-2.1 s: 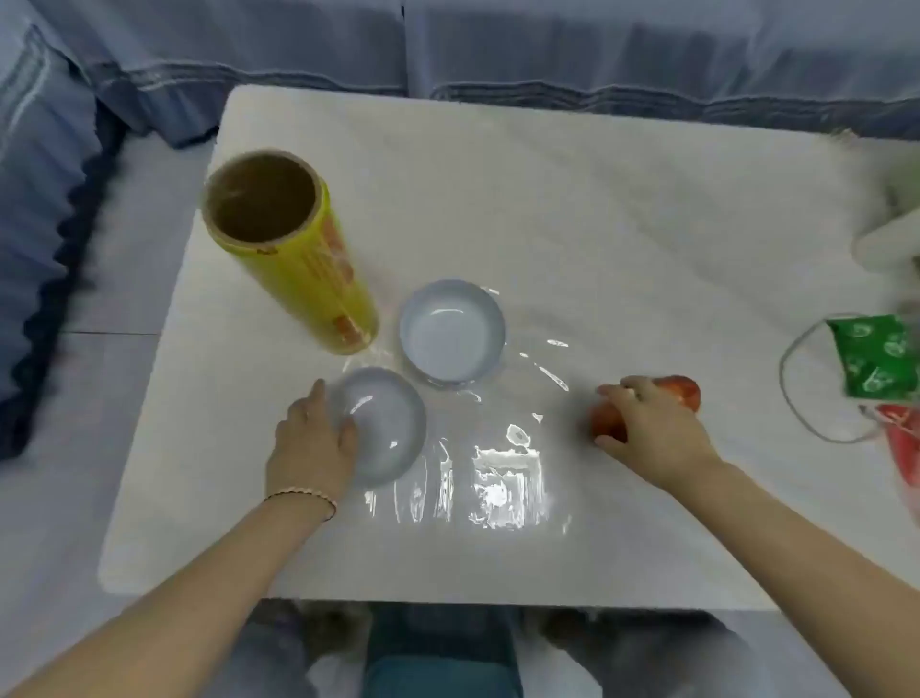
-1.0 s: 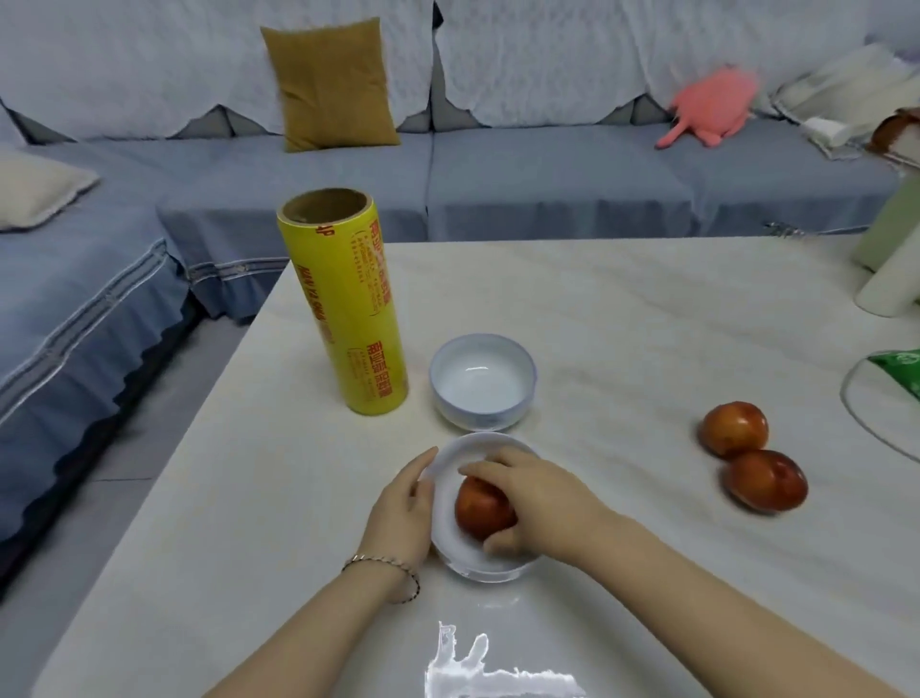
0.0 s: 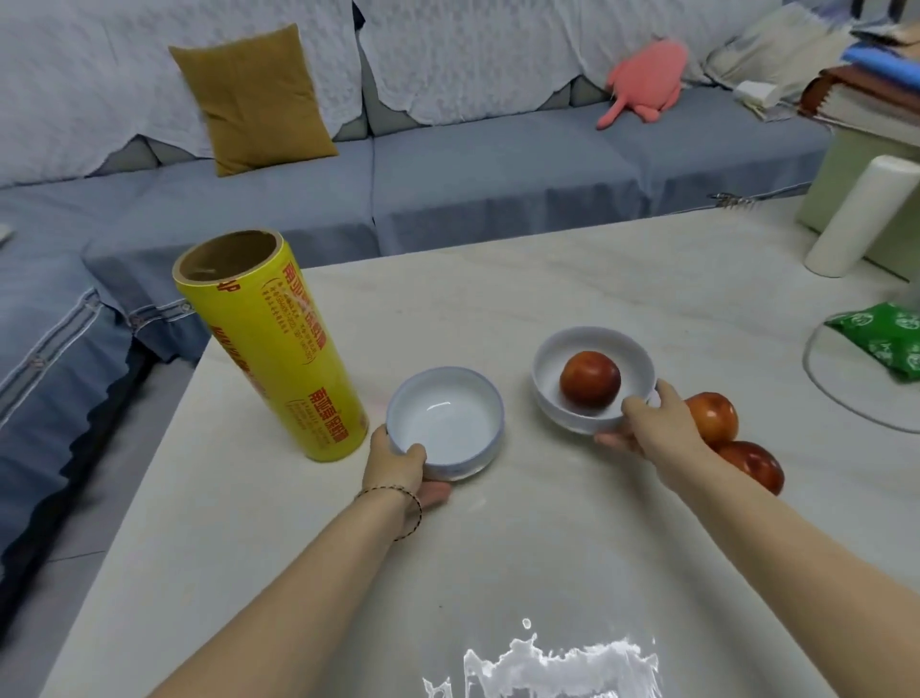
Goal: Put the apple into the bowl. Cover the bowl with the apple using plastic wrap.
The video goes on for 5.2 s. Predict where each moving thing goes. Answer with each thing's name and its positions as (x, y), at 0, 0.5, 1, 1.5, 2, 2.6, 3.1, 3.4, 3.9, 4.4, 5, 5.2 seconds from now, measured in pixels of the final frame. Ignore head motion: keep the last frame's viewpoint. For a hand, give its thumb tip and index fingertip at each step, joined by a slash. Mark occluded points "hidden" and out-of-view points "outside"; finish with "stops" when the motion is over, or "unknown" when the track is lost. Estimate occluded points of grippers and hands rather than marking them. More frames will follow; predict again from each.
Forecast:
white bowl: (594, 380) (569, 370) stops
white bowl with blue rim: (444, 423) (498, 502) (505, 501) stops
red apple: (589, 380) (567, 369) stops
orange-red apple: (709, 419) (689, 414) (623, 414) (474, 511) (505, 510) (486, 514) (479, 505) (473, 507) (465, 512) stops
dark red apple: (747, 471) (747, 471) (747, 471) (747, 471) (727, 470) (570, 476) (529, 503) stops
yellow plastic wrap roll: (282, 353) (282, 353) (282, 353) (282, 353) (282, 353) (282, 353) (282, 353) (282, 353) (288, 354) (343, 496) (404, 536) (399, 548)
left hand: (417, 456)/(403, 421) (440, 519)/(451, 460) (460, 508)/(448, 473) (464, 518)/(442, 455) (541, 530)/(513, 489) (514, 536)/(511, 470) (493, 542)/(474, 511) (499, 531)/(486, 477) (319, 355)/(234, 314) (380, 444)/(312, 386) (428, 551)/(381, 421) (415, 569)/(379, 433)
right hand: (624, 403)/(633, 374) (665, 406)/(679, 378) (594, 450)/(601, 368) (474, 544)/(458, 466) (697, 480)/(709, 437) (564, 513)/(530, 436) (522, 520)/(484, 469) (517, 512)/(494, 462) (466, 459)/(448, 427) (301, 403)/(360, 318) (469, 420)/(476, 404) (461, 448)/(463, 448)

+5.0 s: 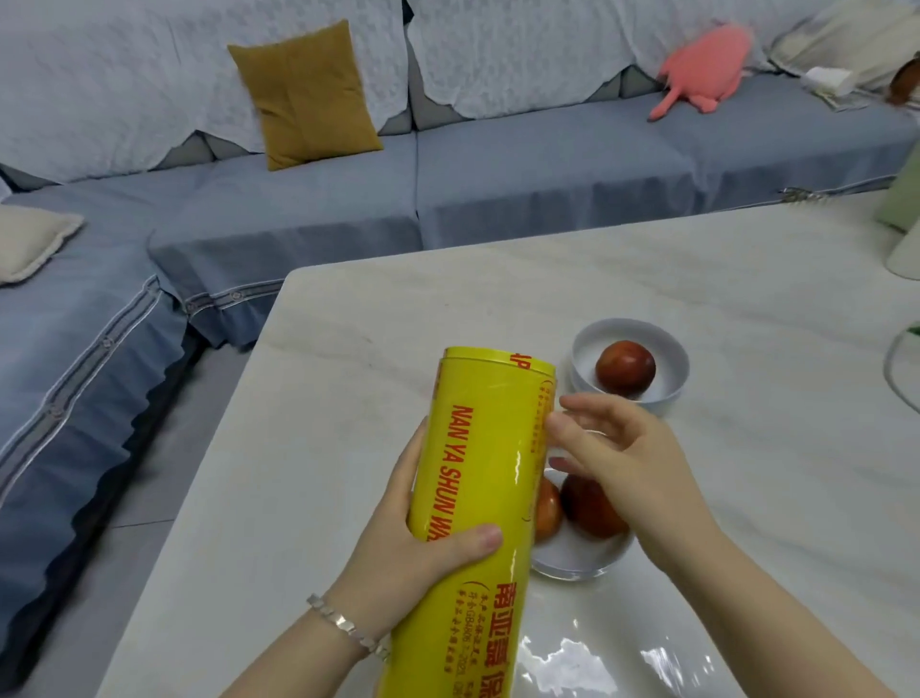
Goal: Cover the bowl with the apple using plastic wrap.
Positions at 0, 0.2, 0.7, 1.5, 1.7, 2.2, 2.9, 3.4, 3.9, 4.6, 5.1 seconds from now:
yellow plastic wrap roll: (471, 533) (468, 544) (446, 555) (437, 534) (437, 518) (447, 474) (479, 420) (474, 433) (477, 428) (502, 444) (535, 449)
clear plastic wrap sheet: hidden hidden (541, 463) (515, 458) (509, 453) (509, 441) (551, 424) (552, 454) (552, 512) (570, 490) (625, 465)
left hand: (508, 550)/(450, 416) (500, 567)/(448, 428) (480, 562)/(422, 427) (488, 490)/(415, 382) (474, 458)/(421, 376) (487, 406)/(421, 376) (495, 426)/(443, 337) (482, 431)/(443, 360) (538, 460)/(436, 325) (571, 482)/(472, 323) (574, 439)/(508, 370)
right hand: (539, 419)/(546, 403) (529, 447)/(532, 447) (550, 425)/(549, 435) (490, 505)/(530, 537) (496, 533)/(514, 500) (477, 500)/(504, 499) (553, 458)/(555, 460) (569, 447)/(565, 481) (600, 495)/(595, 522) (603, 411)/(602, 435) (641, 383)/(608, 388)

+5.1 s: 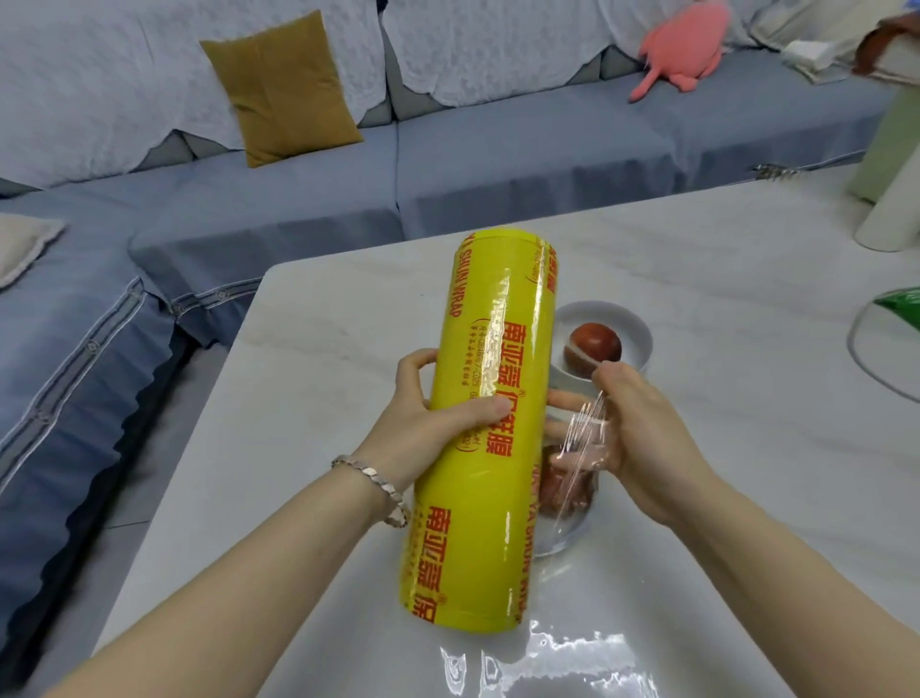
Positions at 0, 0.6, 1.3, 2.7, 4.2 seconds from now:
yellow plastic wrap roll: (484, 427) (433, 463) (439, 458) (375, 512) (385, 518)
clear plastic wrap sheet: (572, 439) (560, 467) (536, 474) (503, 490) (505, 493)
left hand: (514, 415)/(460, 352) (508, 449)/(402, 337) (497, 436)/(415, 345) (431, 470)/(338, 410) (422, 459)/(360, 405)
right hand: (589, 359)/(560, 366) (642, 408)/(663, 457) (597, 436)/(604, 480) (583, 432)/(572, 450) (426, 411)/(440, 415)

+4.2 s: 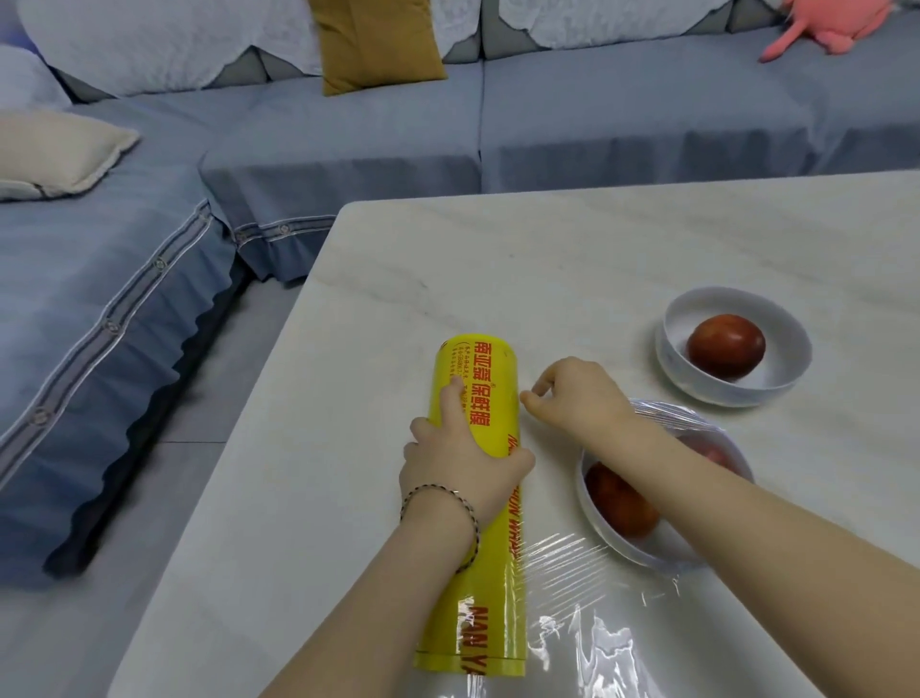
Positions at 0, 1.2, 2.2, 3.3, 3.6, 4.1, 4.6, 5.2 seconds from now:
yellow plastic wrap roll: (474, 501) (489, 515) (481, 512) stops
left hand: (523, 443)/(455, 371) (536, 445)/(458, 375) (544, 428)/(547, 355) (515, 370)/(517, 383) (516, 368)/(515, 384) (516, 369)/(531, 326) (525, 410)/(487, 348) (515, 403)/(482, 347)
right hand: (523, 388)/(533, 394) (532, 391)/(520, 370) (546, 386)/(538, 388) (553, 386)/(555, 393) (577, 394)/(575, 389) (562, 378)/(545, 362) (524, 435)/(557, 439) (578, 434)/(531, 441)

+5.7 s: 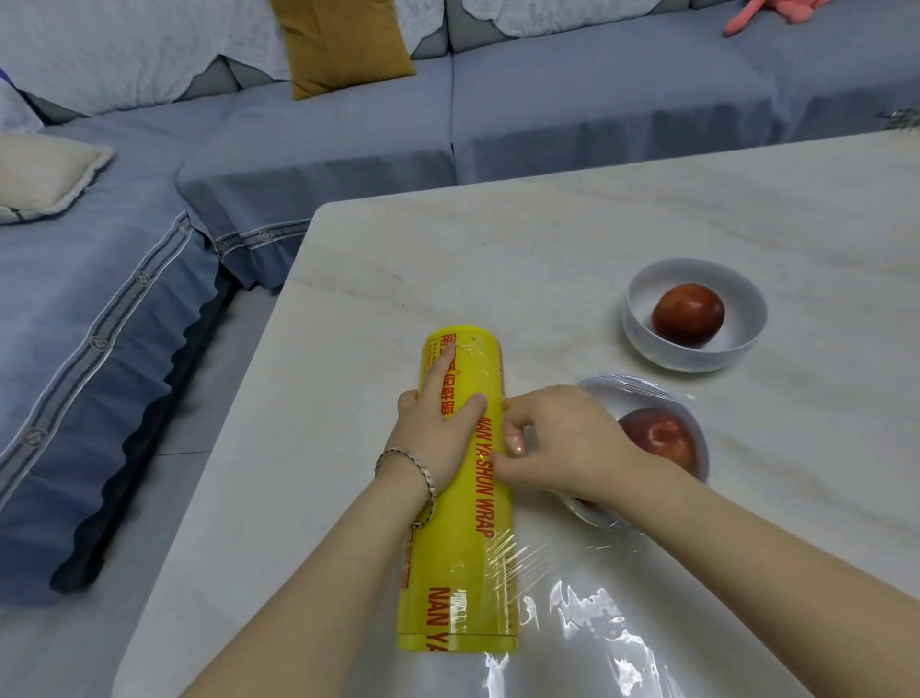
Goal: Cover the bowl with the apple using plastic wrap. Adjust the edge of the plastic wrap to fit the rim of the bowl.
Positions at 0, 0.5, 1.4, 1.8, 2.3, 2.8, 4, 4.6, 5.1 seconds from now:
yellow plastic wrap roll: (460, 484) (460, 485) (460, 489) (460, 492) (431, 428) (424, 427) (401, 370) (378, 260) (378, 262)
clear plastic wrap sheet: (601, 468) (601, 467) (609, 465) (611, 465) (615, 458) (618, 451) (623, 458) (625, 458) (606, 458)
left hand: (483, 385)/(452, 331) (483, 383)/(450, 333) (515, 421)/(433, 346) (505, 452)/(433, 403) (480, 408)/(407, 363) (460, 399)/(398, 370) (439, 357)/(333, 333) (441, 293)/(345, 270) (493, 396)/(478, 391)
right hand: (490, 454)/(528, 452) (533, 442)/(493, 452) (514, 483)/(499, 460) (541, 499)/(505, 522) (463, 489)/(502, 497) (489, 452)/(513, 477) (692, 393)/(687, 401) (684, 405)/(659, 413) (680, 421)/(660, 412)

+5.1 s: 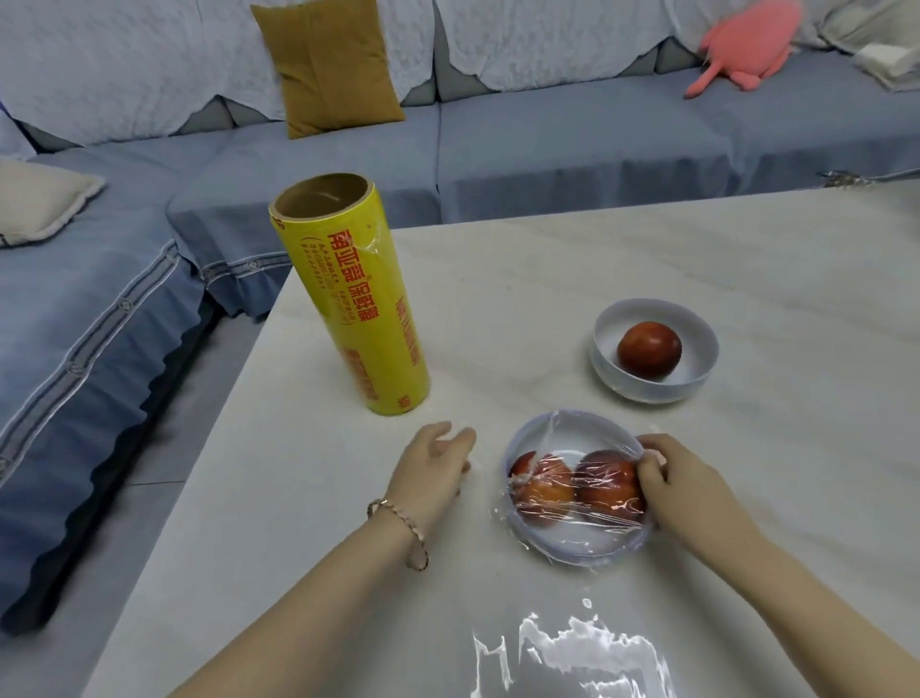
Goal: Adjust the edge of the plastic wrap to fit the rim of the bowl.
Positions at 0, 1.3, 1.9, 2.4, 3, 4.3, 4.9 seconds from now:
white bowl with blue rim: (578, 486) (554, 511) stops
clear plastic wrap sheet: (575, 486) (553, 500) (552, 488) (553, 495) (552, 495) (544, 496) (544, 504)
left hand: (468, 426)/(455, 421) (474, 435)/(472, 459) (483, 428)/(469, 460) (491, 434)/(486, 467) (456, 419)/(463, 445) (457, 413)/(458, 454) (440, 417)/(439, 462)
right hand: (641, 451)/(624, 443) (545, 419)/(554, 443) (570, 363)/(575, 395) (538, 415)/(578, 423) (534, 379)/(554, 393) (531, 385)/(555, 407) (541, 391)/(562, 416)

